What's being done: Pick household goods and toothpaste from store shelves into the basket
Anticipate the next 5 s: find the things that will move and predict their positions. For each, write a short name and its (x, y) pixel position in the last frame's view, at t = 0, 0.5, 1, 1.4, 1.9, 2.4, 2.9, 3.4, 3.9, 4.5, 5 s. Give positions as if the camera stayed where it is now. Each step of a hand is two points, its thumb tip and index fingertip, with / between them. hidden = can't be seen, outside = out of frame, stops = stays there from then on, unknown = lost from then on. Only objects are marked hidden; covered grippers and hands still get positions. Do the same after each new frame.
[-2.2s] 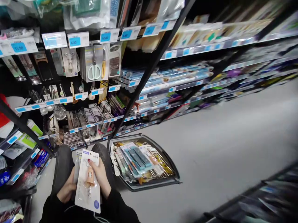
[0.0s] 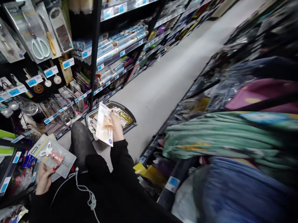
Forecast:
orange corkscrew on white card: (105, 124) (131, 108) (123, 110) (118, 111) (117, 116) (117, 116) (117, 116) hidden hidden hidden hidden
pink corkscrew on gray card: hidden hidden hidden hidden (61, 125) (81, 123) (92, 119) (122, 110) (118, 112) (114, 113) (114, 113)
pink corkscrew on gray card: (54, 156) (56, 149) (55, 148) (59, 143) (69, 133) (67, 140) (58, 149) (60, 148) (63, 144) (72, 129) (101, 119)
left hand: (55, 165)/(48, 154) (58, 156)/(52, 149) (57, 152)/(50, 149) (61, 149)/(54, 145) (71, 140)/(62, 132) (69, 145)/(64, 137) (59, 153)/(54, 145) (62, 148)/(55, 143) (64, 144)/(58, 141) (76, 134)/(69, 130) (58, 146)/(54, 142)
right hand: (110, 111)/(108, 114) (134, 105)/(136, 105) unknown

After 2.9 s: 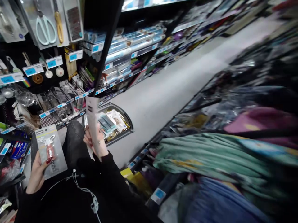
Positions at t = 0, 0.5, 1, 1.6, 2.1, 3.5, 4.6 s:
pink corkscrew on gray card: (93, 124) (123, 115) (118, 115) (115, 118) (115, 118) (115, 118) hidden
pink corkscrew on gray card: (50, 151) (53, 148) (57, 145) (69, 131) (103, 126) (136, 130) (116, 118)
left hand: (51, 156)/(46, 145) (55, 149)/(48, 141) (58, 145)/(51, 139) (73, 137)/(65, 131) (51, 146)/(47, 140) (51, 151)/(37, 147) (51, 151)/(38, 146)
right hand: (92, 126)/(89, 130) (130, 115)/(130, 116) (125, 116)/(126, 116) (78, 138)/(77, 135) (89, 126)/(85, 132) (134, 133)/(134, 133) (119, 117)/(120, 116)

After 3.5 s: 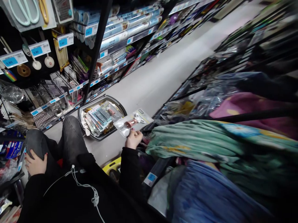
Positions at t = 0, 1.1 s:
pink corkscrew on gray card: (133, 122) (111, 110)
right hand: (131, 126)/(130, 125) (114, 109)/(116, 108)

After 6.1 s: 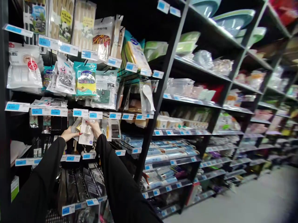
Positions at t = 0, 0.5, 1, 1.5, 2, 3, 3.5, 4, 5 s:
cream corkscrew on white card: (87, 131) (94, 132) (98, 134) (106, 157) outside outside outside outside outside
yellow corkscrew on gray card: (76, 128) (81, 130) (84, 129) (89, 149) outside outside outside outside outside
left hand: (82, 132)/(77, 129) (88, 138)/(80, 133) (92, 136)/(80, 134) (98, 162)/(90, 155) outside outside unknown
right hand: (86, 121)/(87, 118) (91, 122)/(91, 119) (95, 120)/(94, 118) (102, 143)/(100, 137) outside outside outside unknown

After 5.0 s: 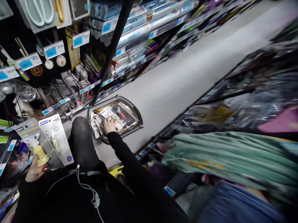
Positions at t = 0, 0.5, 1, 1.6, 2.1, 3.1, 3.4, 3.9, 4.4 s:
green corkscrew on white card: (56, 141) (71, 138) (78, 126) (110, 125) (113, 115) (112, 114) (110, 112) (117, 115) (116, 114)
yellow corkscrew on gray card: (39, 149) (54, 144) (30, 153) (33, 153) (34, 150) (37, 148) stops
left hand: (47, 165)/(45, 148) (60, 164)/(59, 146) (41, 167)/(40, 143) (42, 167)/(42, 145) (42, 163)/(42, 144) (45, 161)/(43, 141) (46, 161)/(43, 141) (46, 160)/(44, 143) (46, 161)/(44, 143)
right hand: (105, 123)/(106, 118) (75, 140)/(72, 135) (85, 130)/(85, 125) (116, 121)/(107, 119) (112, 118)/(117, 112) (113, 116)/(118, 113) (115, 115)/(116, 113) (119, 122)/(122, 120) (116, 119)/(121, 118)

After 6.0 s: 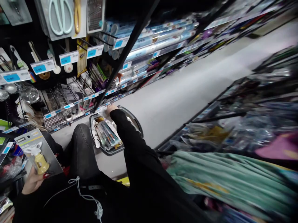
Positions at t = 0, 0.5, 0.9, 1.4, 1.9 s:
yellow corkscrew on gray card: (40, 157) (34, 154) (38, 152) (54, 143) (82, 138)
left hand: (47, 171)/(42, 152) (42, 165)/(36, 150) (45, 164)/(40, 150) (61, 158)/(59, 147) (85, 163)/(80, 145)

